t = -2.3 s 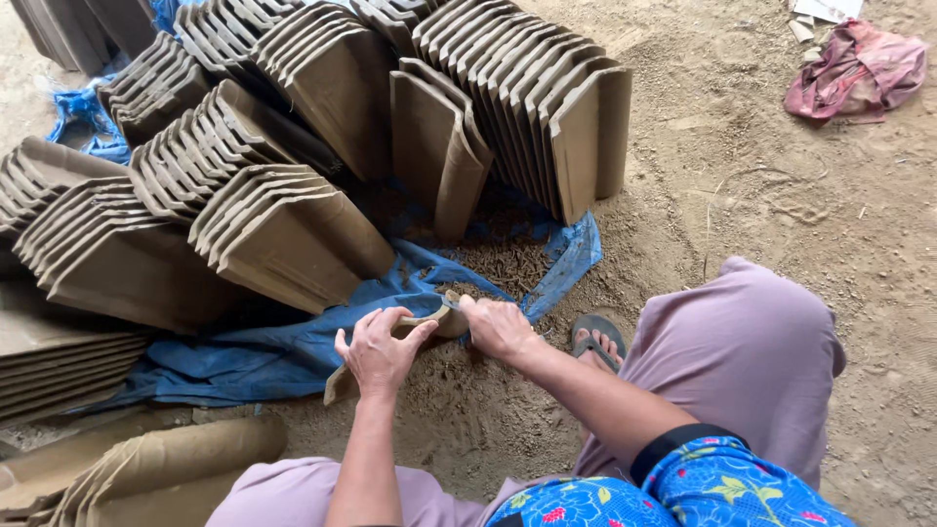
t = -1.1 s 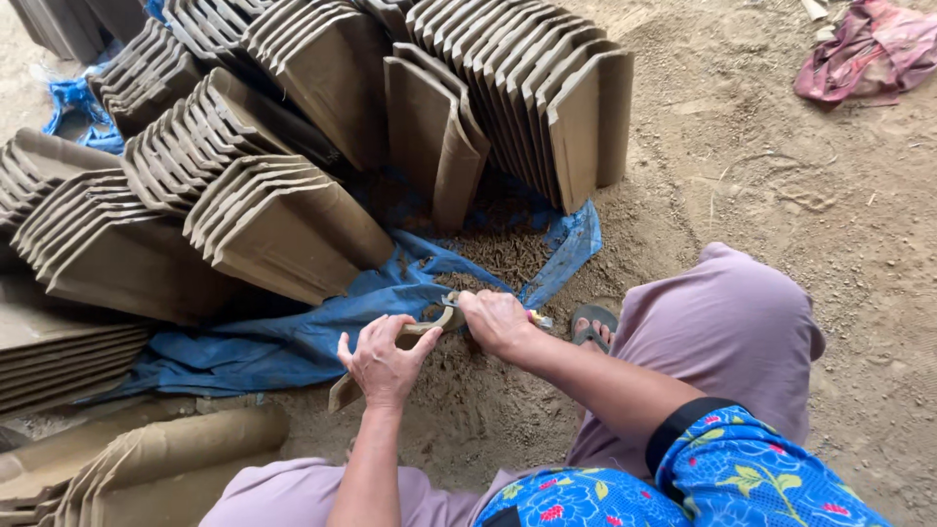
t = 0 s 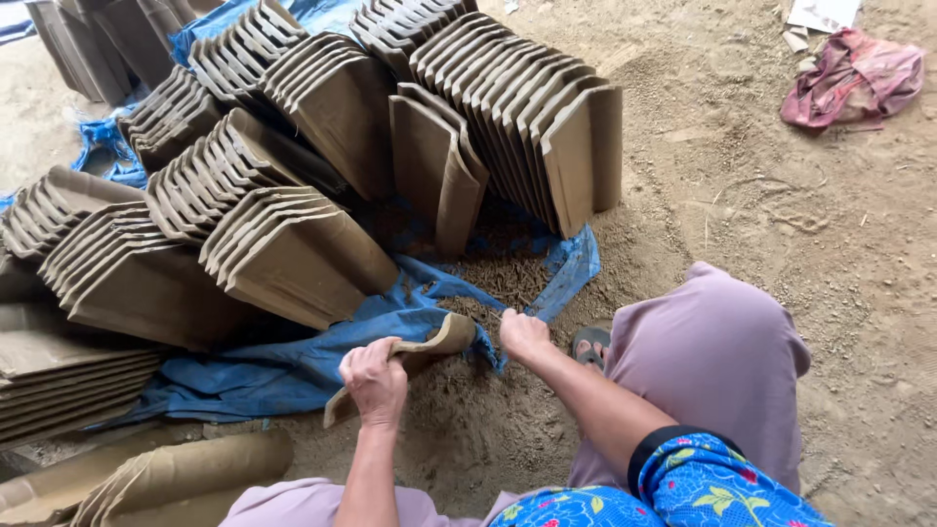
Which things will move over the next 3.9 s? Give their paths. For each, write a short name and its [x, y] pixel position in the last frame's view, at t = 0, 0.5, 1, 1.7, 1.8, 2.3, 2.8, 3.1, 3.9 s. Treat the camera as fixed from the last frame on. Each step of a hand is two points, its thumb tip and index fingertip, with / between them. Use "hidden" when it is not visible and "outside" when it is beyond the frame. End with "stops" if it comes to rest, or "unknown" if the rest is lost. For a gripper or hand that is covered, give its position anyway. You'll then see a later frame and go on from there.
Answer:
curved clay roof tile: [408, 353] [402, 340] [401, 335] [415, 330] [413, 332] [408, 335] stops
small trimming knife: [475, 322] [428, 313] [461, 310] [499, 309] [514, 312] [426, 319] [444, 314] [471, 311] [438, 314]
left hand: [402, 354]/[397, 344] [351, 350]/[364, 337] [340, 353]/[355, 335] [397, 357]/[350, 333] stops
right hand: [510, 321]/[513, 330] [447, 325]/[442, 326] [480, 320]/[474, 321] [509, 317]/[507, 322] [522, 318]/[524, 328] [443, 324]/[439, 331] [465, 319]/[460, 324] [486, 315]/[484, 318] [449, 319]/[445, 326]

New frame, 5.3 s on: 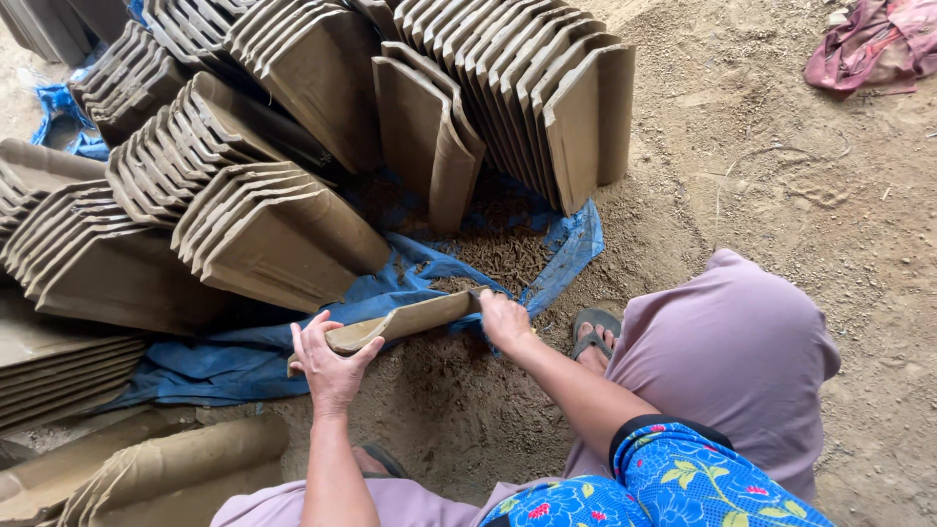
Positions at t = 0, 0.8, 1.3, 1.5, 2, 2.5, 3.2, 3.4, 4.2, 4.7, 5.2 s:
curved clay roof tile: [400, 322] [398, 342] [408, 371] [401, 363] [406, 316] [420, 318] [424, 322] [421, 321] [415, 325] [397, 331] [389, 333]
small trimming knife: [477, 294] [502, 308] [501, 332] [501, 329] [472, 269] [412, 304] [497, 258] [499, 257] [477, 262] [474, 274] [477, 283]
left hand: [381, 340]/[339, 328] [365, 352]/[357, 315] [343, 363]/[333, 373] [350, 369]/[329, 364] [381, 364]/[375, 336] [391, 374]/[400, 342] [378, 377]/[389, 352] [377, 379]/[386, 356] [370, 374]/[373, 352] [341, 345]/[342, 347] [318, 347]/[317, 344]
right hand: [483, 303]/[487, 304] [506, 319]/[510, 337] [489, 356]/[501, 353] [487, 350]/[500, 351] [468, 277]/[462, 281] [434, 314]/[431, 311] [512, 267]/[510, 270] [509, 265]/[512, 273] [501, 271]/[496, 271] [486, 287]/[484, 290] [495, 298]/[490, 295]

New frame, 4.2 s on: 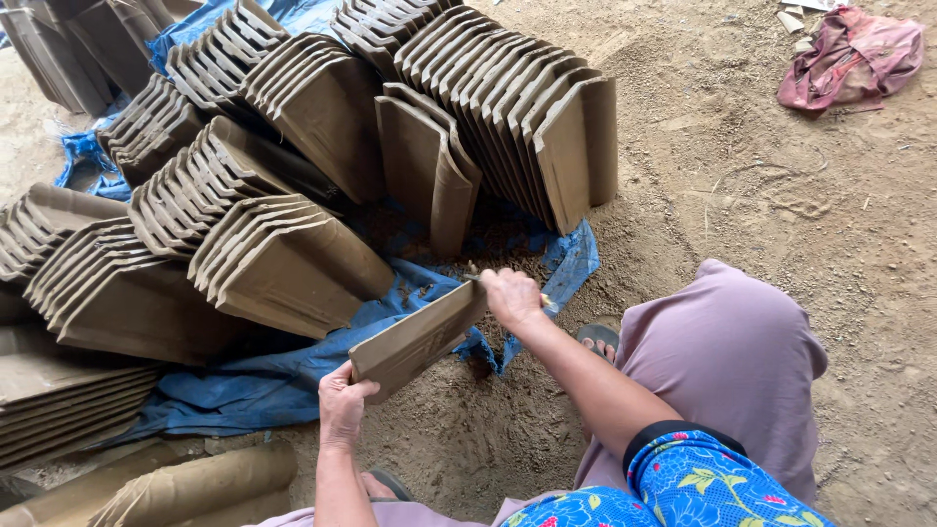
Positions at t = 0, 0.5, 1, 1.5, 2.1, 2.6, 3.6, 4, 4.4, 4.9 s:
curved clay roof tile: [419, 338] [402, 344] [394, 348] [391, 348] [381, 355] [379, 352] [387, 342] [395, 342] [397, 339] [387, 341]
small trimming knife: [476, 278] [474, 289] [477, 299] [495, 290] [467, 312] [464, 328] [368, 321] [393, 317] [547, 291] [373, 326]
left hand: [377, 386]/[379, 365] [349, 358]/[350, 361] [327, 362]/[326, 360] [330, 365]/[325, 370] [316, 372]/[309, 375] [318, 370]/[311, 375] [359, 349]/[344, 346] [378, 345]/[360, 346] [362, 349]/[347, 347] [355, 350]/[338, 347]
right hand: [499, 286]/[495, 286] [485, 301]/[484, 304] [495, 313]/[490, 310] [498, 288]/[501, 296] [462, 315]/[465, 320] [459, 330]/[464, 335] [379, 325]/[385, 332] [414, 322]/[418, 323] [501, 288]/[508, 295] [392, 332]/[396, 330]

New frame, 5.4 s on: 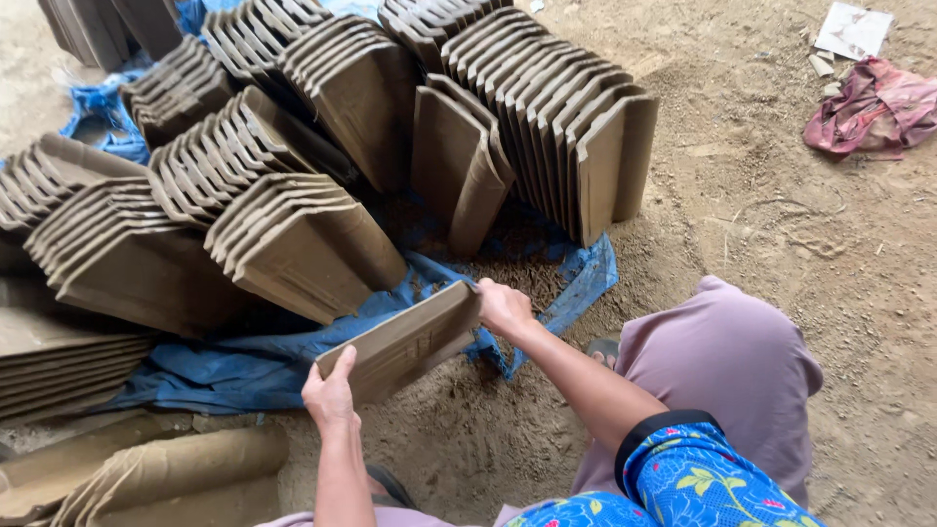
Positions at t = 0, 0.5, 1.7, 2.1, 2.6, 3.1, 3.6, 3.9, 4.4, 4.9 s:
curved clay roof tile: [401, 343] [400, 352] [425, 342] [449, 324] [451, 316] [450, 310] [457, 305] [466, 302] [462, 310] [445, 314]
small trimming knife: [476, 287] [479, 298] [425, 247] [439, 313] [461, 272] [460, 256] [487, 235] [501, 231] [520, 229] [462, 265]
left hand: [349, 348]/[341, 352] [318, 355]/[324, 366] [409, 343]/[403, 328] [434, 334]/[425, 313] [436, 324]/[429, 300] [435, 324]/[426, 300] [445, 328]/[438, 302] [457, 331]/[450, 302] [457, 333]/[453, 305] [424, 322]/[428, 307]
right hand: [465, 294]/[484, 302] [469, 317]/[492, 306] [419, 272]/[437, 267] [464, 317]/[461, 321] [484, 273]/[484, 280] [484, 259]/[481, 263] [504, 244]/[503, 248] [515, 247]/[513, 248] [531, 239]/[533, 243] [458, 262]/[479, 289]

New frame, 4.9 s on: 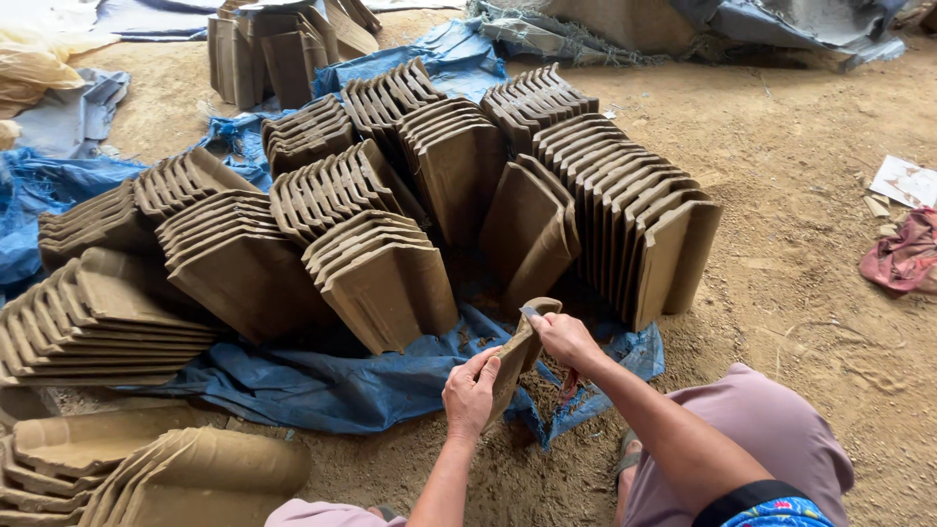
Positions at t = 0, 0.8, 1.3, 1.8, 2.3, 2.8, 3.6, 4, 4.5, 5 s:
small trimming knife: [534, 316] [540, 310] [538, 324] [521, 351] [519, 331] [546, 303] [535, 325] [535, 329] [507, 350] [489, 349]
left hand: [494, 360]/[497, 349] [501, 362]/[504, 351] [500, 362]/[504, 350] [503, 355]/[504, 347] [494, 358]/[494, 351] [501, 364]/[502, 355] [496, 362]/[498, 353] [498, 359]/[499, 351] [501, 365]/[493, 341] [475, 354]/[468, 327]
right hand: [531, 313]/[546, 341] [536, 312]/[540, 329] [537, 325]/[549, 345] [520, 350]/[524, 380] [518, 332]/[531, 359] [544, 298]/[543, 319] [533, 324]/[545, 352] [535, 331]/[543, 359] [507, 355]/[519, 378] [491, 354]/[509, 372]

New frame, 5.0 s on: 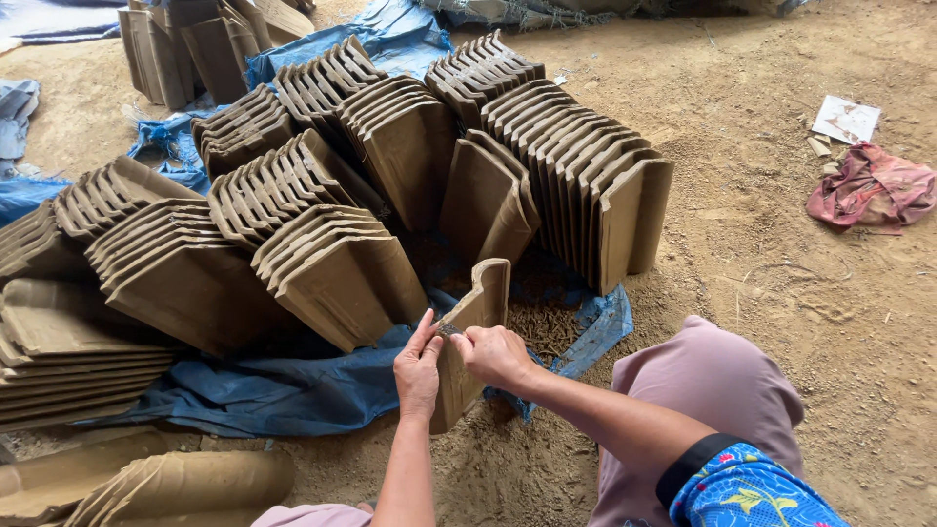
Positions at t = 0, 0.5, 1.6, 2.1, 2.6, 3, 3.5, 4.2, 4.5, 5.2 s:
curved clay roof tile: [468, 334] [472, 335] [474, 340] [471, 342] [449, 371] [421, 347] [357, 301] stops
small trimming knife: [451, 332] [443, 361] [516, 266] [511, 307] [485, 277] [472, 290] [416, 258] [397, 271] [187, 463] [263, 451]
curved clay roof tile: [204, 490] [204, 490] [204, 490] [204, 490] [204, 490] [204, 490] [204, 490] [204, 490] [204, 490] outside
left hand: [439, 339]/[428, 312] [425, 326]/[386, 304] [459, 345]/[451, 317] [455, 373]/[428, 327] [359, 350]/[359, 354] [368, 361]/[366, 362] [296, 328]/[311, 315] [256, 376]/[259, 363] outside outside
right hand: [453, 337]/[473, 352] [434, 362]/[452, 375] [517, 268]/[532, 276] [500, 311]/[505, 314] [477, 296]/[490, 302] [461, 307]/[464, 312] [397, 255]/[406, 269] [381, 286]/[387, 268] [197, 470]/[175, 471] [188, 480]/[190, 483]

